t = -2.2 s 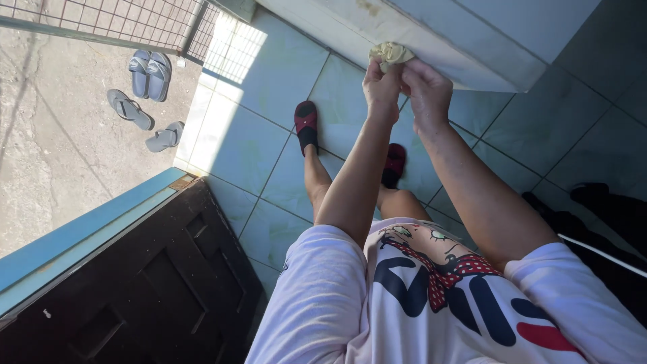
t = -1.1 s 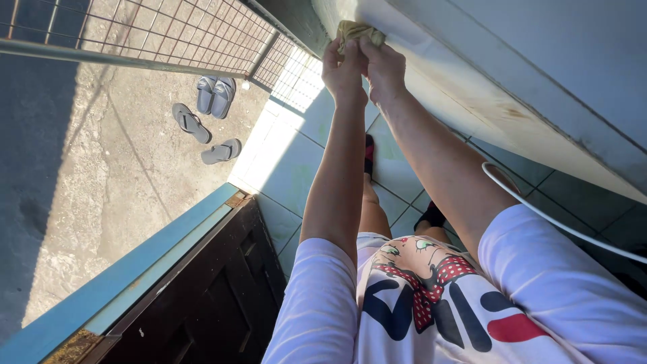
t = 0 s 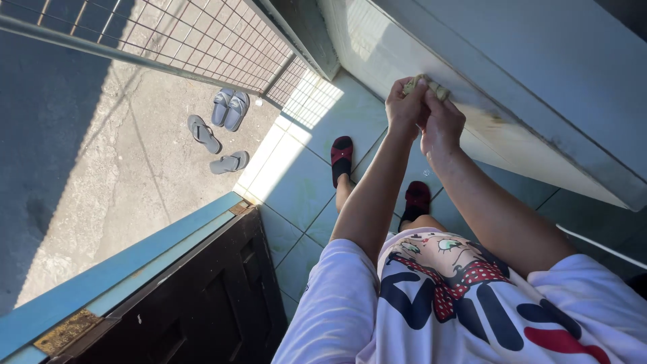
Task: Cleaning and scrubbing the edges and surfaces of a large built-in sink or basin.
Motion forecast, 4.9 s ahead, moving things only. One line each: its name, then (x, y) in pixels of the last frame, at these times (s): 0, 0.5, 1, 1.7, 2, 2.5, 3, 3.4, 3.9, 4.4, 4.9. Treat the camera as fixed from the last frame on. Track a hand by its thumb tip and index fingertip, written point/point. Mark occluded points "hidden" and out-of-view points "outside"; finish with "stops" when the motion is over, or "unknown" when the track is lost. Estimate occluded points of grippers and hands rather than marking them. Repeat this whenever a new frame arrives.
yellow cleaning cloth: (427, 86) (317, 4) (418, 88) (351, 24) (350, 12) (473, 112) (635, 205) (626, 164) (599, 94) (550, 9) (614, 140)
left hand: (421, 79)/(417, 80) (306, 26)/(321, 21) (420, 95)/(409, 96) (343, 34)/(354, 40) (342, 20)/(351, 24) (477, 119)/(459, 114) (599, 201)/(575, 185) (601, 99)/(579, 88) (571, 108)/(596, 59) (605, 55)/(601, 42) (560, 157)/(594, 127)
right hand: (430, 92)/(425, 89) (311, 14)/(309, 21) (425, 95)/(422, 90) (344, 21)/(340, 30) (345, 12)/(340, 20) (491, 124)/(485, 116) outside/(643, 227) outside (589, 111)/outside (623, 80)/(619, 77) (585, 172)/(606, 161)

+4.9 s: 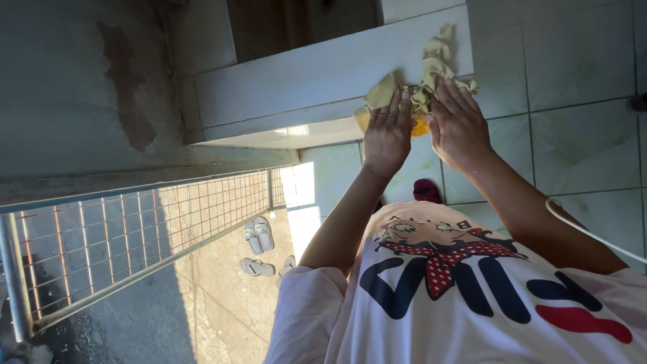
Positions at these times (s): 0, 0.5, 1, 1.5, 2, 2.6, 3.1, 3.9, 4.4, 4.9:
yellow cleaning cloth: (423, 86) (421, 20) outside outside outside (429, 83) (388, 127) (315, 73) (338, 32) (331, 68)
left hand: (412, 117)/(406, 90) (419, 52)/(405, 18) outside outside outside (410, 113)/(420, 95) (341, 134)/(337, 108) (296, 95)/(287, 57) (337, 67)/(339, 42) (322, 105)/(325, 82)
right hand: (429, 114)/(434, 97) (428, 46)/(425, 15) outside outside outside (424, 121)/(428, 115) (406, 104)/(411, 108) (328, 69)/(329, 49) (343, 50)/(338, 25) (331, 98)/(333, 74)

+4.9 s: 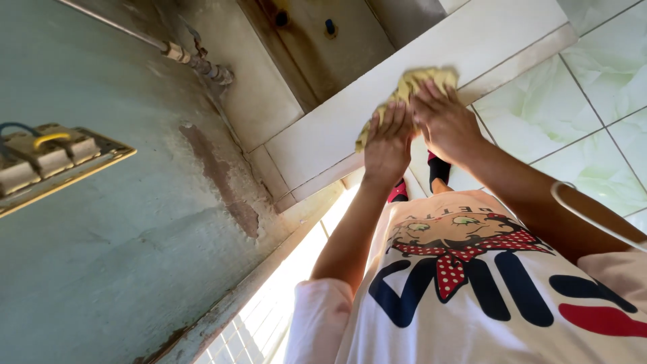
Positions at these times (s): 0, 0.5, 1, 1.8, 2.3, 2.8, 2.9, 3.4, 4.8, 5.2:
yellow cleaning cloth: (409, 89) (401, 83) (402, 126) (392, 70) (373, 141) (343, 107) (334, 90) (328, 99) (463, 82) outside
left hand: (410, 130)/(407, 105) (395, 121)/(394, 98) (394, 158)/(389, 139) (361, 98)/(353, 76) (357, 178)/(359, 155) (348, 130)/(328, 111) (340, 118)/(318, 99) (327, 106)/(311, 91) (459, 115)/(451, 88) (493, 46)/(485, 11)
right hand: (419, 118)/(414, 94) (413, 108)/(405, 86) (409, 156)/(402, 137) (373, 100)/(365, 73) (394, 160)/(376, 149) (353, 136)/(338, 112) (344, 124)/(329, 99) (338, 106)/(329, 87) (503, 90)/(486, 87) (537, 35)/(526, 24)

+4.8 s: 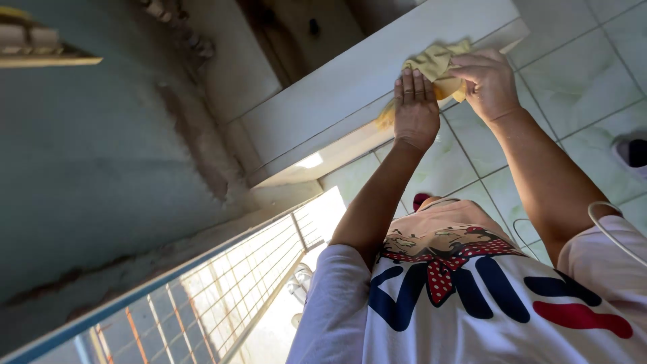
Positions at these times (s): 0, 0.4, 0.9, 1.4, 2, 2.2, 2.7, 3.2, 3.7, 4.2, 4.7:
yellow cleaning cloth: (435, 69) outside outside outside outside outside outside outside outside outside outside
left hand: (431, 102)/(424, 75) (461, 39)/(455, 7) outside outside outside outside (488, 32)/(476, 10) outside outside outside outside
right hand: (470, 76)/(455, 72) (500, 30)/(490, 18) outside outside outside outside (526, 14)/(509, 8) outside outside outside outside

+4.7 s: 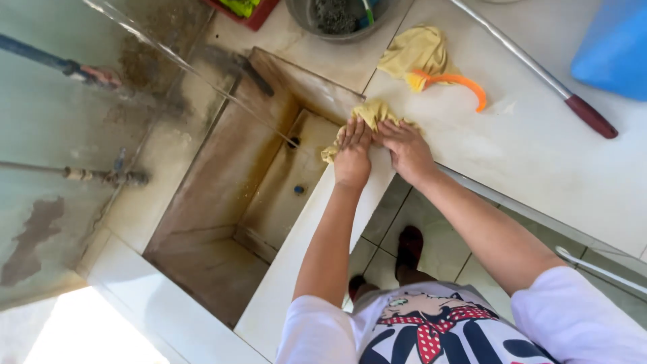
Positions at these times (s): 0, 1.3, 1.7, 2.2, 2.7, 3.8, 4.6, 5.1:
yellow cleaning cloth: (372, 116) (370, 101) (364, 124) (283, 221) (257, 271) hidden (386, 43) (391, 48)
orange scrub brush with curved handle: (452, 79) (452, 79) (452, 79) (452, 79) (452, 79) (452, 79) (452, 79) (459, 50)
left hand: (363, 144)/(366, 123) (380, 120)/(382, 102) (374, 135)/(374, 118) (305, 235)/(305, 223) (256, 267)/(256, 264) (272, 118)/(281, 118) (395, 53)/(381, 48) (471, 60)/(476, 44)
right hand: (392, 145)/(376, 133) (405, 121)/(390, 119) (393, 142)/(378, 136) (319, 222)/(301, 217) (260, 255)/(255, 258) (280, 111)/(282, 114) (394, 49)/(397, 29) (482, 60)/(487, 40)

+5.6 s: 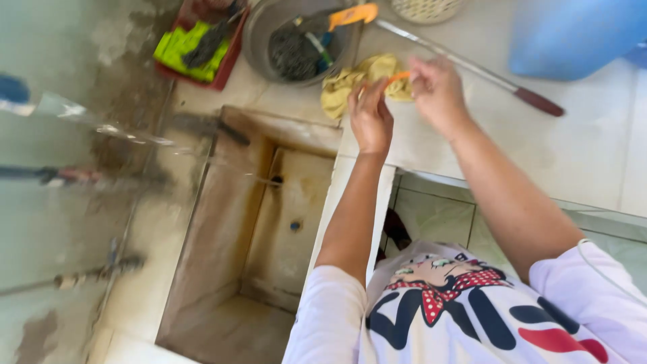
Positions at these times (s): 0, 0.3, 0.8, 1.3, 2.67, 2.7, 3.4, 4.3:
orange scrub brush with curved handle: (397, 77) (329, 69) (276, 71) hidden (178, 348) (179, 348) (184, 321) (197, 260)
left hand: (378, 97)/(385, 79) (324, 91)/(303, 63) (317, 119)/(300, 99) (308, 157)/(290, 142) (199, 353)/(198, 341) (197, 354)/(197, 341) (190, 333)/(190, 319) (208, 265)/(201, 263)
right hand: (415, 77)/(412, 63) (344, 68)/(340, 58) (281, 66)/(279, 62) (284, 100)/(281, 98) (185, 348)/(196, 350) (183, 347)/(194, 349) (204, 313)/(204, 305) (220, 250)/(219, 241)

